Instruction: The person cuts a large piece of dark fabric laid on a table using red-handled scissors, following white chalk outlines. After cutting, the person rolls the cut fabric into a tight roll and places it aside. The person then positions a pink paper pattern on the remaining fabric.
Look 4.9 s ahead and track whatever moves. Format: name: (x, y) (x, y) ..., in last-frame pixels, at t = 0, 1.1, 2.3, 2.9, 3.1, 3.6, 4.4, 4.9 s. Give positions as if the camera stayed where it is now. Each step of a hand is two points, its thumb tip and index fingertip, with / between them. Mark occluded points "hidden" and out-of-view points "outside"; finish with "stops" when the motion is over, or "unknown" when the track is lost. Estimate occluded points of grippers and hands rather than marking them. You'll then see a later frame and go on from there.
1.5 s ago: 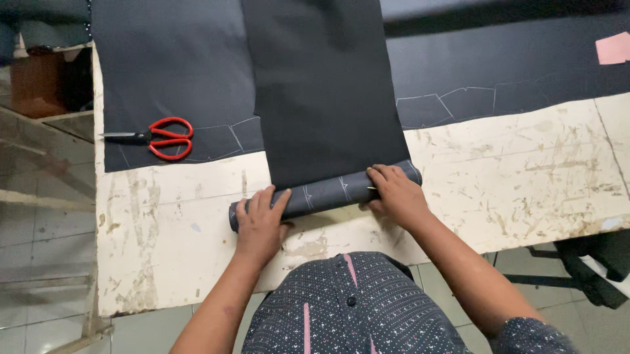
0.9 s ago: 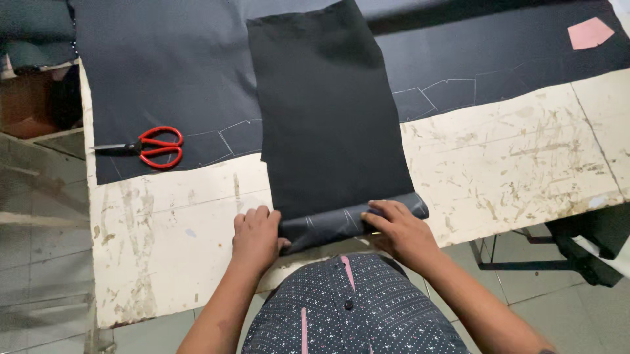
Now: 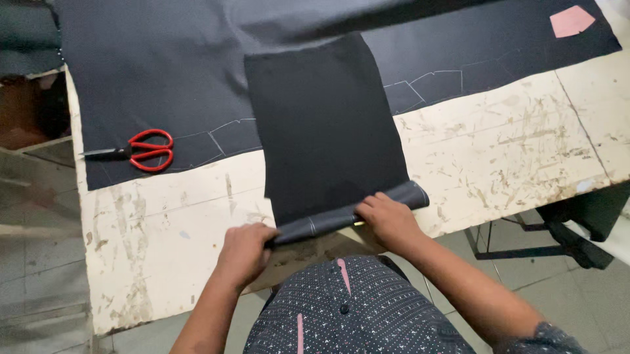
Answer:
narrow dark fabric strip (roll): (330, 162) (339, 167) (361, 174) (341, 166) (352, 143) outside outside outside
thin yellowish marking pen: (358, 223) (425, 177) (370, 225) (370, 203) hidden hidden hidden hidden
left hand: (267, 244)/(277, 233) (306, 252)/(321, 216) (311, 230)/(320, 211) (338, 232)/(333, 222) (347, 202)/(347, 183) (405, 209)/(403, 165) (467, 230)/(494, 180) (349, 210)/(354, 181)
right hand: (364, 221)/(360, 214) (408, 180)/(421, 166) (377, 225)/(370, 206) (361, 212)/(359, 199) (354, 201)/(348, 198) (397, 204)/(389, 185) (481, 216)/(493, 183) (629, 249)/outside

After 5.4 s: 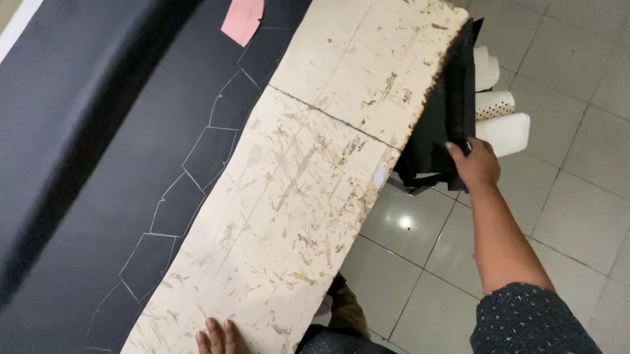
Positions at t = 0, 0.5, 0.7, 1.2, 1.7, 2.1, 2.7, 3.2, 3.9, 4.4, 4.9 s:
narrow dark fabric strip (roll): (461, 103) (390, 219) (390, 219) (390, 219) (390, 219) (390, 219) (390, 219) (390, 219) hidden hidden hidden
large dark fabric sheet: (108, 167) (108, 167) (108, 167) (106, 180) (119, 183) (158, 206) (205, 241) (215, 231) (198, 236) stops
red-handled scissors: outside outside outside outside outside outside outside outside outside (170, 350) (190, 331)
pink paper pattern piece: (243, 20) (243, 20) (243, 20) (243, 20) (243, 20) (243, 20) (243, 20) (243, 20) (330, 41) (267, 61) (227, 255)
thin yellowish marking pen: (469, 146) (373, 149) (323, 150) (204, 154) (222, 168) (279, 165) hidden hidden (356, 38) (314, 34) (107, 155)
left hand: (243, 335)/(218, 302) (221, 338)/(196, 321) outside outside outside outside outside unknown
right hand: (445, 142)/(465, 137) (279, 206)/(275, 205) (216, 195)/(222, 191) (174, 152)/(190, 163) (203, 178)/(215, 181) (257, 180)/(271, 181) (302, 221)/(317, 226) (325, 182)/(335, 186) (325, 44)/(356, 48) (300, 75)/(309, 78) (129, 171)/(84, 150)

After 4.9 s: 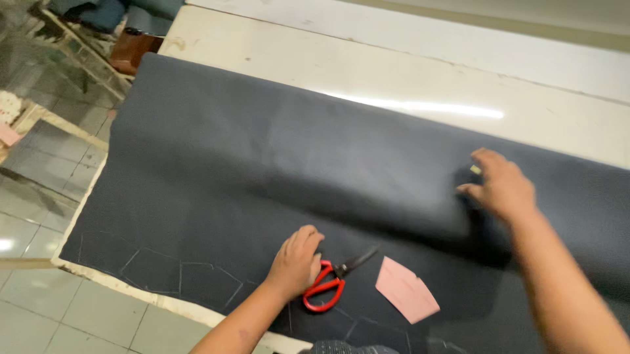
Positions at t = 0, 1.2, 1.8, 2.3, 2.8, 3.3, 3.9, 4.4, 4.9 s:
large dark fabric sheet: (354, 211) (339, 273) (349, 289) (355, 251) (376, 185) (372, 193) (368, 178) (382, 166) (382, 205)
thin yellowish marking pen: (475, 170) hidden (562, 294) (581, 239) (602, 179) (584, 136) (576, 136) (570, 137) hidden
left hand: (317, 257)/(320, 238) (284, 295)/(291, 301) (220, 201)/(235, 169) (204, 145)/(205, 141) (233, 79)/(232, 82) (255, 112)/(261, 85) (272, 68)/(267, 37) (305, 108)/(301, 67) (287, 278)/(279, 250)
right hand: (462, 188)/(476, 151) (416, 338)/(418, 319) (537, 317)/(546, 283) (621, 280)/(625, 264) (603, 179)/(610, 183) (555, 154)/(575, 118) (552, 152)/(562, 134) (553, 145)/(568, 131) (478, 297)/(496, 280)

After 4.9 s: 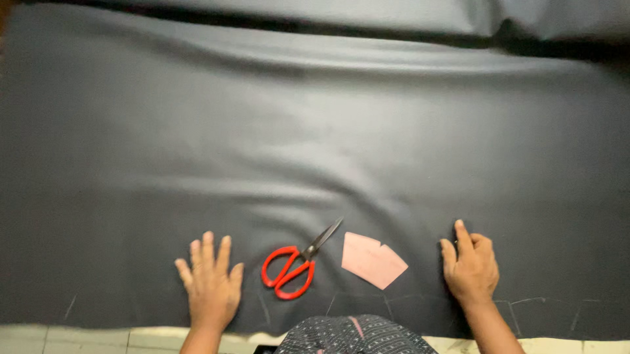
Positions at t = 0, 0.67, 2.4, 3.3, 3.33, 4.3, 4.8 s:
pink paper pattern piece: (373, 260) (373, 260) (373, 260) (330, 237) (307, 239) (69, 247) (50, 249)
thin yellowish marking pen: hidden hidden hidden hidden hidden (147, 244) (133, 243)
left hand: (241, 264)/(224, 236) (237, 269)/(223, 240) (287, 272)/(240, 249) (120, 238)/(107, 209) (113, 235)/(99, 206) (49, 242)/(44, 219) (36, 245)/(28, 222)
right hand: (441, 241)/(459, 221) (466, 250)/(483, 236) unknown

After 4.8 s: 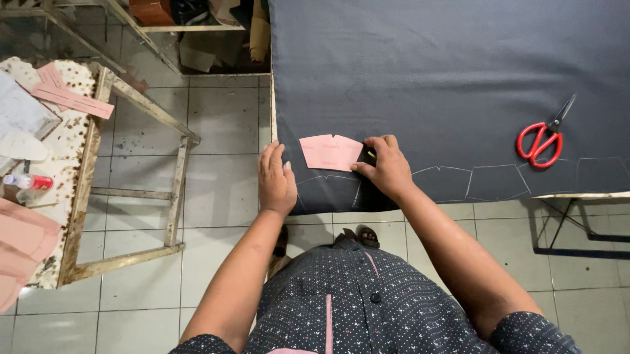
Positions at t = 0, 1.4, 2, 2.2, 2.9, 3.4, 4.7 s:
left hand: (289, 164)/(282, 143) (308, 172)/(292, 147) (307, 167)/(292, 137) (310, 174)/(291, 140) (302, 169)/(289, 143) (304, 169)/(292, 141) (311, 171)/(319, 163)

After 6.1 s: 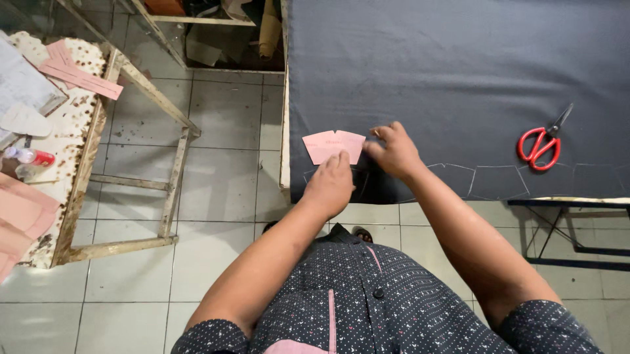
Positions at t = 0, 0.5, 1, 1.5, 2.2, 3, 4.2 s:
pink paper pattern piece: (334, 146) (316, 140) stops
thin yellowish marking pen: hidden (318, 157) (308, 142) (306, 130) (337, 130) (371, 135) (330, 164)
left hand: (352, 185)/(344, 155) (365, 207)/(348, 162) (360, 208)/(348, 170) (355, 206)/(343, 170) (351, 203)/(345, 164) (346, 166)/(348, 157) (341, 122)/(351, 147)
right hand: (361, 143)/(367, 128) (317, 149)/(319, 148) (307, 144)/(309, 143) (306, 131)/(307, 129) (338, 128)/(340, 126) (371, 132)/(373, 129) (335, 168)/(333, 162)

